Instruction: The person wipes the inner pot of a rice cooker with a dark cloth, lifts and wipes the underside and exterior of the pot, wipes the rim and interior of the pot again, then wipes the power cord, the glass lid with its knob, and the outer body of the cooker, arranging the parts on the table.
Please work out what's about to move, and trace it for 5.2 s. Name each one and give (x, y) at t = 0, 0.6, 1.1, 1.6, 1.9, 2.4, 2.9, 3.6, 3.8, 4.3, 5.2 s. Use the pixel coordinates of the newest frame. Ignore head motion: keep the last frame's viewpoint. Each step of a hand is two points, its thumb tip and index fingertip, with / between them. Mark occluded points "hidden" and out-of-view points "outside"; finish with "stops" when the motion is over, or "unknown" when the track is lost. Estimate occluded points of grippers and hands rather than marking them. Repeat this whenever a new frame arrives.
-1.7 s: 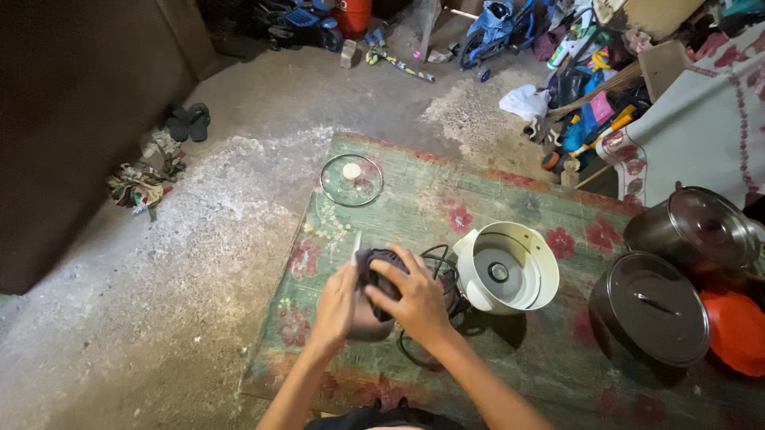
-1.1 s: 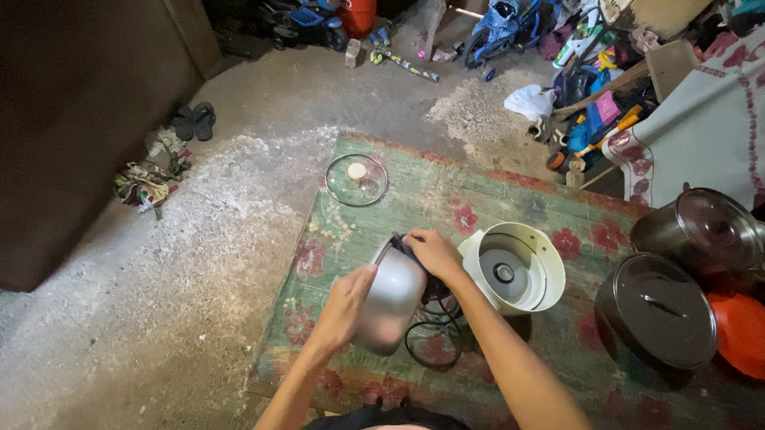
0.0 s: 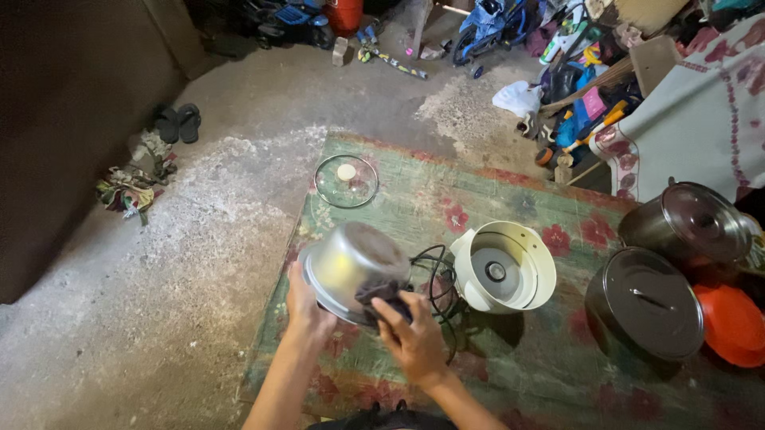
metal rice cooker inner pot: (356, 272) (379, 289) (390, 313) (370, 304) (381, 303) (363, 293) (373, 297) (352, 274) (357, 279) (383, 302) (375, 306)
dark cloth: (385, 299) (437, 296) (422, 262) (375, 272) (407, 260) (398, 300) (418, 276) (378, 281) (364, 262) (415, 262) (373, 258)
left hand: (296, 266)/(317, 254) (315, 272)/(344, 264) (342, 275)/(370, 280) (334, 271)/(354, 273) (343, 269)/(363, 286) (314, 271)/(345, 266) (318, 268)/(347, 265) (314, 270)/(336, 258) (333, 264)/(355, 267) (354, 281)/(371, 288) (358, 271)/(369, 277)
right hand: (376, 320)/(374, 299) (448, 271)/(440, 260) (420, 249)/(416, 240) (372, 288)/(371, 277) (406, 238)/(412, 233) (397, 308)/(403, 293) (420, 249)/(422, 245) (371, 308)/(372, 289) (362, 289)/(359, 269) (394, 238)/(393, 236) (375, 246)/(381, 240)

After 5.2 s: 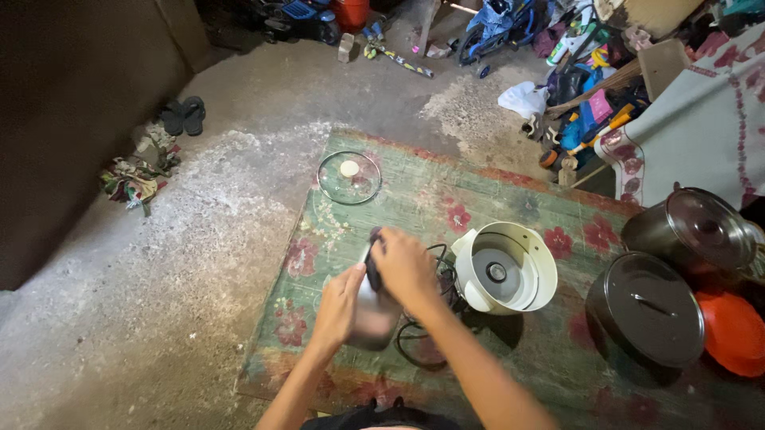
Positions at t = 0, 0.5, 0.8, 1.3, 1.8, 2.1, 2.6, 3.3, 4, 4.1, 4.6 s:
metal rice cooker inner pot: (374, 305) (378, 301) (362, 276) (346, 271) (356, 270) (369, 295) (377, 285) (408, 297) (410, 298) (411, 298) (378, 338)
dark cloth: (374, 257) (430, 277) (416, 271) (364, 274) (372, 289) (424, 299) (436, 323) (376, 294) (378, 296) (379, 296) (372, 312)
left hand: (358, 269)/(369, 275) (321, 270)/(349, 270) (305, 269)/(318, 256) (307, 272)/(338, 255) (327, 255)/(354, 257) (351, 262)/(354, 256) (339, 310)/(334, 273) (370, 326)/(369, 285) (354, 280)/(381, 292) (350, 282)/(387, 291) (345, 281)/(359, 324)
right hand: (376, 244)/(383, 239) (418, 247)/(407, 259) (424, 248)/(416, 242) (356, 297)/(357, 280) (363, 316)/(372, 277) (405, 294)/(418, 270) (425, 287)/(425, 280) (384, 272)/(374, 262) (360, 319)/(370, 285) (363, 324)/(371, 285) (379, 343)/(370, 324)

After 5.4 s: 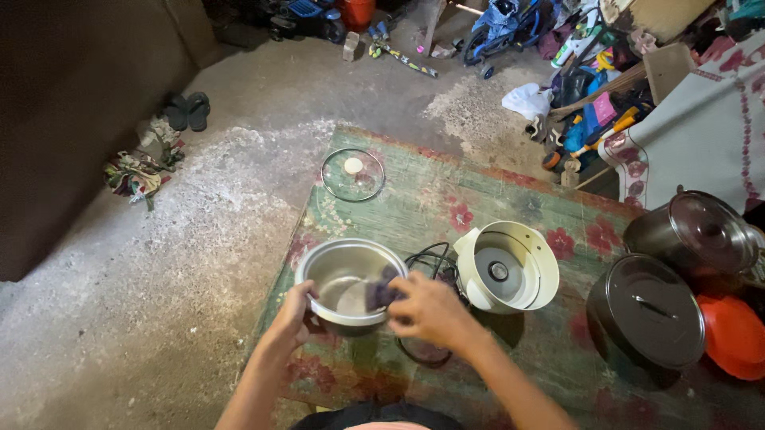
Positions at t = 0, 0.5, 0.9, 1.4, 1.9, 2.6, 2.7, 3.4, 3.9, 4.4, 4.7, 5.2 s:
metal rice cooker inner pot: (351, 285) (355, 273) (356, 268) (380, 285) (394, 311) (395, 319) (402, 312) (400, 305) (404, 317) (403, 316) (390, 312) (378, 292)
dark cloth: (384, 290) (369, 293) (405, 266) (430, 242) (365, 243) (388, 250) (410, 247) (412, 246) (376, 244) (397, 239) (414, 287) (427, 294)
left hand: (316, 293)/(326, 308) (324, 289)/(345, 297) (327, 293)/(336, 295) (341, 306)/(348, 313) (370, 302)/(372, 259) (373, 308)/(374, 264) (371, 309)/(375, 271) (368, 304)/(366, 249) (375, 304)/(369, 257) (369, 310)/(362, 255) (355, 307)/(351, 245) (340, 303)/(336, 272)
right hand: (391, 328)/(397, 321) (362, 335)/(356, 314) (407, 286)/(408, 278) (435, 239)/(435, 226) (364, 256)/(363, 249) (385, 261)/(386, 255) (406, 245)/(407, 243) (408, 261)/(404, 238) (371, 252)/(373, 245) (392, 245)/(395, 241) (417, 251)/(421, 249) (425, 274)/(427, 271)

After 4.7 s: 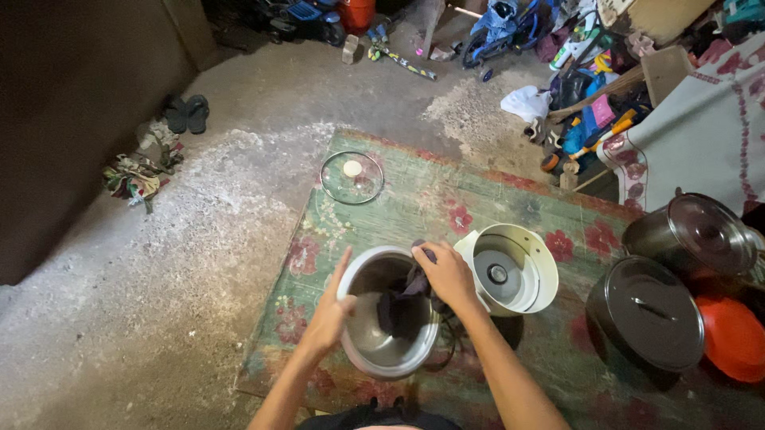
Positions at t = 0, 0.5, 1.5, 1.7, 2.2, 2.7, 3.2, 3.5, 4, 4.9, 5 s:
metal rice cooker inner pot: (388, 312) (379, 292) (377, 301) (372, 274) (370, 280) (382, 314) (366, 268) (362, 273) (372, 314) (370, 284) (383, 283)
dark cloth: (412, 287) (425, 294) (405, 271) (414, 283) (414, 281) (390, 273) (408, 279) (405, 284) (388, 264) (395, 261) (373, 263)
left hand: (353, 307)/(349, 244) (338, 303)/(335, 272) (328, 284)/(344, 249) (324, 287)/(322, 256) (335, 296)/(322, 272) (358, 285)/(368, 254) (320, 273)/(318, 253) (321, 286)/(317, 273) (354, 265)/(356, 256) (333, 283)/(329, 261) (345, 299)/(340, 273)
right hand: (415, 250)/(419, 249) (423, 274)/(425, 271) (398, 272)/(406, 247) (413, 268)/(426, 261) (415, 273)/(423, 260) (385, 289)/(382, 265) (410, 267)/(420, 258) (409, 269)/(418, 257) (382, 280)/(378, 254) (387, 275)/(394, 258) (364, 280)/(371, 260)

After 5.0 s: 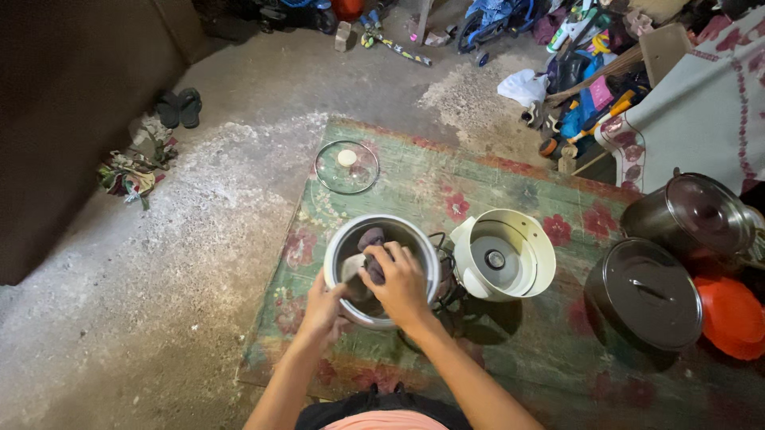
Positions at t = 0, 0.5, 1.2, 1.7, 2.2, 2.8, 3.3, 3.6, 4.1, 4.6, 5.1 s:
metal rice cooker inner pot: (381, 271) (383, 262) (393, 273) (321, 262) (323, 270) (366, 268) stops
dark cloth: (373, 254) (361, 278) (375, 310) (421, 321) (426, 304) (418, 317) (410, 333) (415, 332) (447, 302) (463, 285) (421, 269)
glass lid with white knob: (347, 166) (347, 166) (347, 166) (347, 166) (347, 166) (347, 166) (325, 180) (333, 178) (435, 207) (480, 287) (478, 308)
left hand: (345, 291)/(340, 265) (349, 294)/(344, 259) (353, 305)/(350, 260) (308, 308)/(290, 274) (308, 307)/(277, 292) (329, 240)/(322, 213) (320, 199)/(323, 186) (314, 209)/(317, 183) (377, 229)/(370, 210) (391, 263)/(414, 259) (402, 275)/(427, 278)
right hand: (364, 271)/(370, 251) (369, 305)/(357, 274) (375, 308)/(357, 294) (416, 313)/(402, 297) (433, 298)/(420, 278) (423, 310)/(414, 290) (412, 328)/(403, 303) (416, 326)/(408, 301) (455, 304)/(452, 277) (467, 294)/(480, 253) (409, 289)/(415, 253)

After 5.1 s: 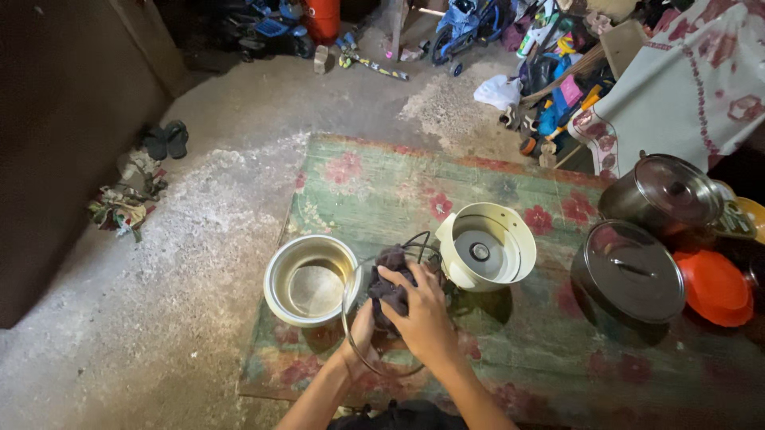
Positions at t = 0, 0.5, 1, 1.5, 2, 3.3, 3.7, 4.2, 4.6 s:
dark cloth: (391, 284) (408, 313) (386, 312) (415, 295) (412, 285) (410, 297) (422, 334) (397, 339) (424, 285)
glass lid with white knob: (390, 320) (385, 315) (411, 311) (398, 301) (394, 287) (392, 283) (377, 281) (384, 283) (393, 292)
left hand: (377, 292)/(403, 293) (378, 285)/(394, 288) (398, 303)/(410, 301) (391, 293)/(407, 294) (386, 282)/(407, 291) (381, 280)/(397, 276) (374, 278)/(391, 275) (374, 283)/(391, 279) (384, 288)/(401, 290)
right hand: (381, 305)/(383, 269) (401, 306)/(408, 289) (376, 338)/(371, 300) (414, 320)/(405, 288) (412, 296)/(410, 265) (401, 317)/(406, 285) (415, 324)/(405, 306) (390, 364)/(384, 334) (413, 298)/(411, 263)

